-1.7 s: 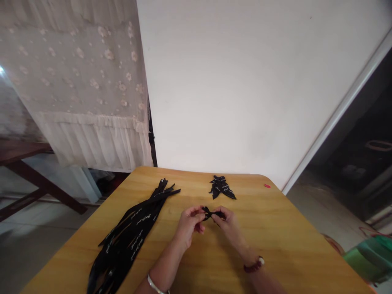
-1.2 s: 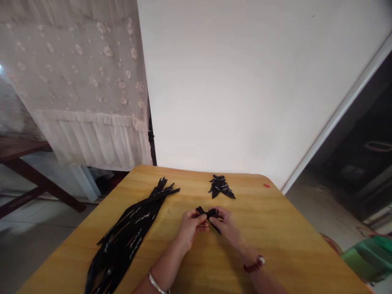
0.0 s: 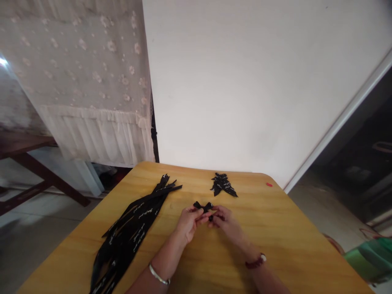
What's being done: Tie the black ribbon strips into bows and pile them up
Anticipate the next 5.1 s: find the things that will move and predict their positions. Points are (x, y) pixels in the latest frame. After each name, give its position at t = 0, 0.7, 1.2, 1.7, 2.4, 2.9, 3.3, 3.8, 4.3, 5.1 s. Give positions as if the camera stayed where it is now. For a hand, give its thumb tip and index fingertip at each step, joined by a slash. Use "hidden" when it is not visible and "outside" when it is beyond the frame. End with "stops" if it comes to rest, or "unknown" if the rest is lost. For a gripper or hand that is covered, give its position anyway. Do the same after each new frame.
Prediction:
black ribbon bow with white lettering: (203, 208) (209, 215) (206, 215) (210, 213) (215, 210) (211, 213) (206, 208) (205, 208) (209, 213) (204, 214)
left hand: (206, 210)/(205, 208) (210, 212)/(211, 214) (202, 204)/(203, 211) (211, 214)/(207, 212) (205, 207)/(203, 204) (212, 215)/(211, 214) (207, 209)/(204, 211) (206, 209)/(203, 208) (210, 212)/(209, 211) (200, 202)/(202, 209)
right hand: (213, 217)/(210, 211) (212, 213)/(215, 219) (210, 211)/(213, 220) unknown

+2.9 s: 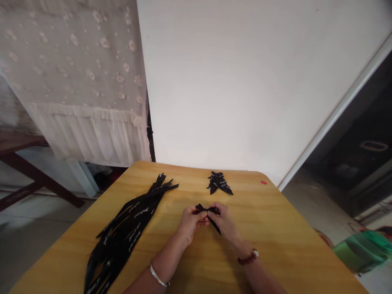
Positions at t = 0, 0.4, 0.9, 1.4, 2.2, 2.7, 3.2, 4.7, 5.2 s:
black ribbon bow with white lettering: (207, 211) (201, 206) (200, 206) (205, 211) (200, 212) (206, 209) (213, 205) (204, 212) (202, 211)
left hand: (208, 213)/(206, 212) (203, 207)/(200, 209) (201, 207)/(199, 206) (205, 210)/(205, 209) (196, 201)/(197, 208) (206, 209)/(203, 209) (197, 202)/(198, 203) (205, 210)/(204, 207) (199, 202)/(201, 207)
right hand: (207, 212)/(208, 212) (208, 212)/(207, 211) (207, 216)/(207, 218) (209, 210)/(211, 213) (205, 211)/(209, 217) (211, 205)/(208, 210) (215, 204)/(216, 206) (209, 209)/(213, 213) (207, 209)/(211, 214)

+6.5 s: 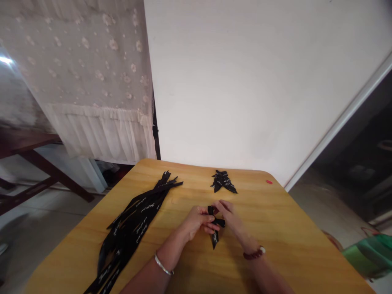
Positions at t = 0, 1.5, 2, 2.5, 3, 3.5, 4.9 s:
black ribbon bow with white lettering: (214, 220) (207, 206) (213, 203) (210, 205) (206, 204) (210, 206) (207, 210)
left hand: (216, 218)/(217, 217) (206, 202)/(203, 203) (209, 205)/(210, 206) (210, 208)/(207, 208) (206, 202)/(203, 207) (209, 206)/(207, 208) (206, 201)/(208, 204)
right hand: (215, 202)/(215, 210) (217, 199)/(212, 207) (216, 202)/(218, 206) (212, 206)/(214, 209) (210, 212)/(212, 212) (211, 206)/(214, 211) (212, 205)/(215, 209)

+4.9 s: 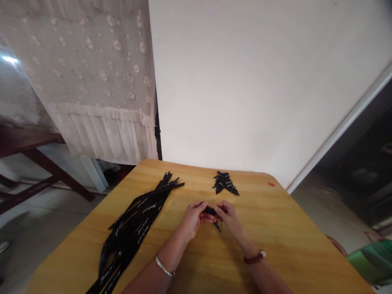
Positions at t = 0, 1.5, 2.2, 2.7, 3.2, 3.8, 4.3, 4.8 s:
black ribbon bow with white lettering: (209, 212) (206, 206) (209, 210) (206, 209) (211, 209) (217, 205) (211, 207) (212, 208)
right hand: (214, 207)/(217, 211) (210, 213)/(212, 214) (214, 207)/(219, 212) (212, 207)/(217, 213) (221, 200)/(220, 207) (219, 203)/(222, 209) (212, 208)/(216, 214) (215, 206)/(216, 210)

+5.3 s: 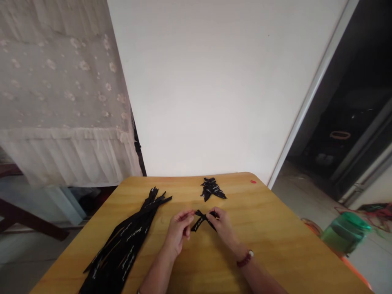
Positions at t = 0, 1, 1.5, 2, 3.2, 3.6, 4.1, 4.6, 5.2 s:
black ribbon bow with white lettering: (204, 216) (196, 215) (193, 215) (197, 219) (201, 219) (203, 214) (203, 218) (214, 217) (213, 192)
left hand: (195, 217)/(194, 211) (197, 217)/(195, 218) (194, 214)/(191, 217) (197, 219)/(195, 220) (200, 218)/(196, 219) (199, 217)/(201, 220) (198, 217)/(197, 215) (205, 213)/(204, 215) (198, 201)/(197, 202)
right hand: (207, 214)/(209, 218) (202, 217)/(202, 218) (200, 223)/(203, 229) (206, 212)/(207, 221) (211, 207)/(205, 216) (204, 213)/(208, 219) (205, 216)/(207, 220) (217, 213)/(219, 215) (215, 188)/(217, 192)

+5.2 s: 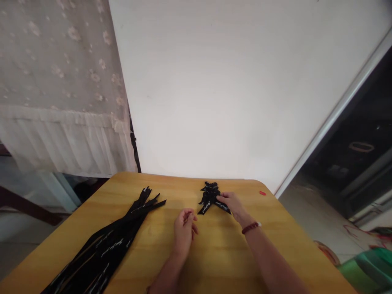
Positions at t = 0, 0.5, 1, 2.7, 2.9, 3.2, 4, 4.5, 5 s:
black ribbon strip with white lettering: hidden hidden hidden hidden (107, 217) (164, 255) (214, 241) (211, 243) (207, 245)
left hand: (194, 212)/(193, 213) (205, 208)/(203, 198) (224, 223)/(214, 197) unknown
right hand: (217, 197)/(218, 202) (220, 197)/(223, 201) (216, 208)/(215, 195) (224, 250)/(217, 229) (219, 252)/(214, 230) (211, 238)/(195, 224) (215, 240)/(212, 235) (208, 239)/(209, 240) (204, 241)/(203, 243)

